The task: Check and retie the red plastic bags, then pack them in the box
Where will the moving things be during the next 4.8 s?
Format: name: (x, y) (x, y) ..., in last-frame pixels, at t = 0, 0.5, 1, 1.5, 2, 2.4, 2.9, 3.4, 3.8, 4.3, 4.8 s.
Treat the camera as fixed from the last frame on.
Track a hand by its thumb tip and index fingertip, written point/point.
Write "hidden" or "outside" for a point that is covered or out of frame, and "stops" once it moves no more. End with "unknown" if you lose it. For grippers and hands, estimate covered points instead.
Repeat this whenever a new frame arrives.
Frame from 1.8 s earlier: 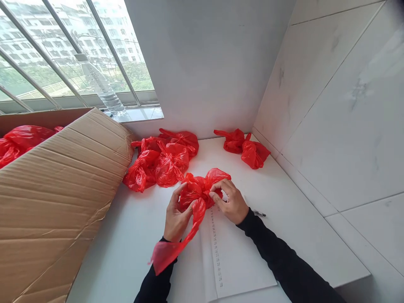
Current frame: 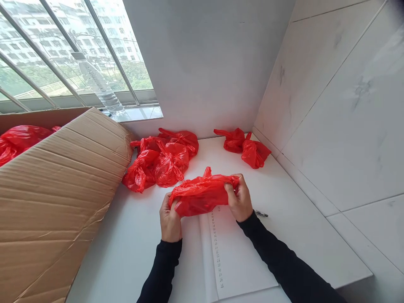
red plastic bag with long handles: (202, 196) (198, 197) (196, 197) (203, 196) (196, 194) (203, 197) (198, 201) (196, 198) (192, 199) stops
left hand: (182, 196)/(181, 195) (179, 194)/(179, 189) (181, 203)/(179, 195) (189, 198)/(182, 192) (186, 203)/(182, 191) (199, 199)/(191, 186) (188, 200)/(188, 193) (174, 198)/(182, 188) (181, 199)/(180, 185) (189, 204)/(179, 185) (184, 203)/(175, 186)
right hand: (225, 184)/(227, 185) (228, 181)/(228, 190) (210, 196)/(212, 196) (225, 181)/(222, 186) (212, 195)/(211, 185) (215, 190)/(214, 195) (215, 189)/(216, 195) (214, 188)/(213, 190) (206, 199)/(206, 186) (209, 212)/(205, 179) (209, 204)/(206, 184)

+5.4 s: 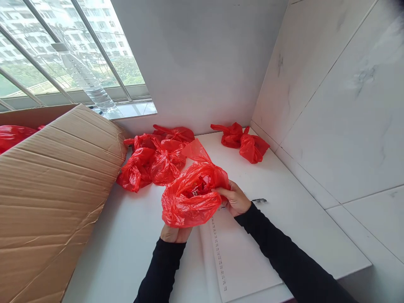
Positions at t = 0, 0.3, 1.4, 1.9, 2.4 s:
red plastic bag with long handles: (193, 195) (191, 191) (195, 192) (184, 179) (201, 179)
left hand: (178, 205)/(183, 188) (178, 199)/(180, 181) (183, 195)/(169, 180) (153, 164)/(166, 160) (192, 146)/(182, 168)
right hand: (211, 190)/(210, 179) (205, 198)/(204, 179) (209, 184)/(205, 188) (221, 147)/(212, 156) (210, 139)/(208, 147)

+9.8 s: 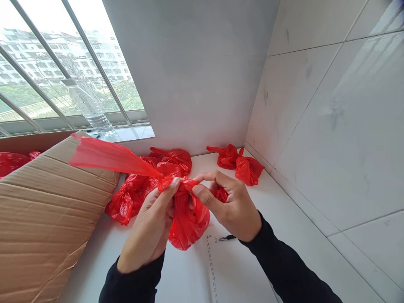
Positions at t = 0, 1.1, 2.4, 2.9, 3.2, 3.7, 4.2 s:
red plastic bag with long handles: (188, 219) (193, 215) (184, 210) (186, 205) (194, 198) (189, 193) (187, 195)
left hand: (185, 181)/(190, 184) (185, 194)/(193, 184) unknown
right hand: (194, 193)/(196, 188) (191, 192)/(189, 192) (193, 196)/(190, 194) (203, 179)/(209, 180) (210, 172)/(216, 175) (217, 169)/(216, 173) (214, 183)/(216, 188)

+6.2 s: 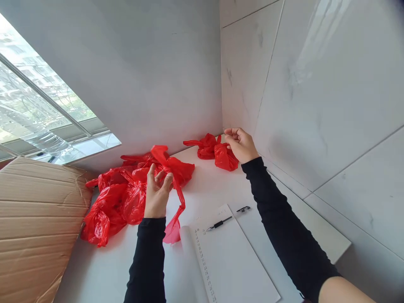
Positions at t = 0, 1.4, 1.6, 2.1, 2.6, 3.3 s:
red plastic bag with long handles: (175, 172) (165, 165) stops
red plastic bag: (225, 157) (168, 190) (171, 192) (173, 198) (171, 195) (167, 197)
left hand: (172, 175)/(158, 166) (149, 191)/(150, 189) (147, 190)/(152, 181) (148, 187)/(144, 170) (147, 190)/(145, 184) (148, 186)/(143, 188)
right hand: (225, 137)/(224, 135) (176, 177)/(174, 167) (173, 178)/(175, 176) (175, 181)/(176, 183) (183, 173)/(185, 175) (184, 173)/(191, 173)

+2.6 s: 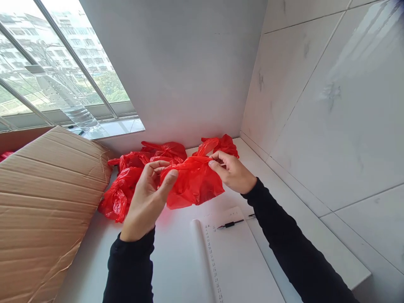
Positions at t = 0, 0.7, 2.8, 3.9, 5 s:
red plastic bag: (194, 182) (189, 183) (207, 206) (203, 213) (203, 204)
left hand: (177, 171)/(172, 166) (176, 169)/(168, 170) (197, 202)/(190, 205) (188, 204)/(187, 207) (192, 200)/(186, 206)
right hand: (209, 162)/(209, 165) (208, 164)/(214, 165) (212, 175)/(224, 177) (214, 193)/(217, 188) (211, 179)/(219, 182)

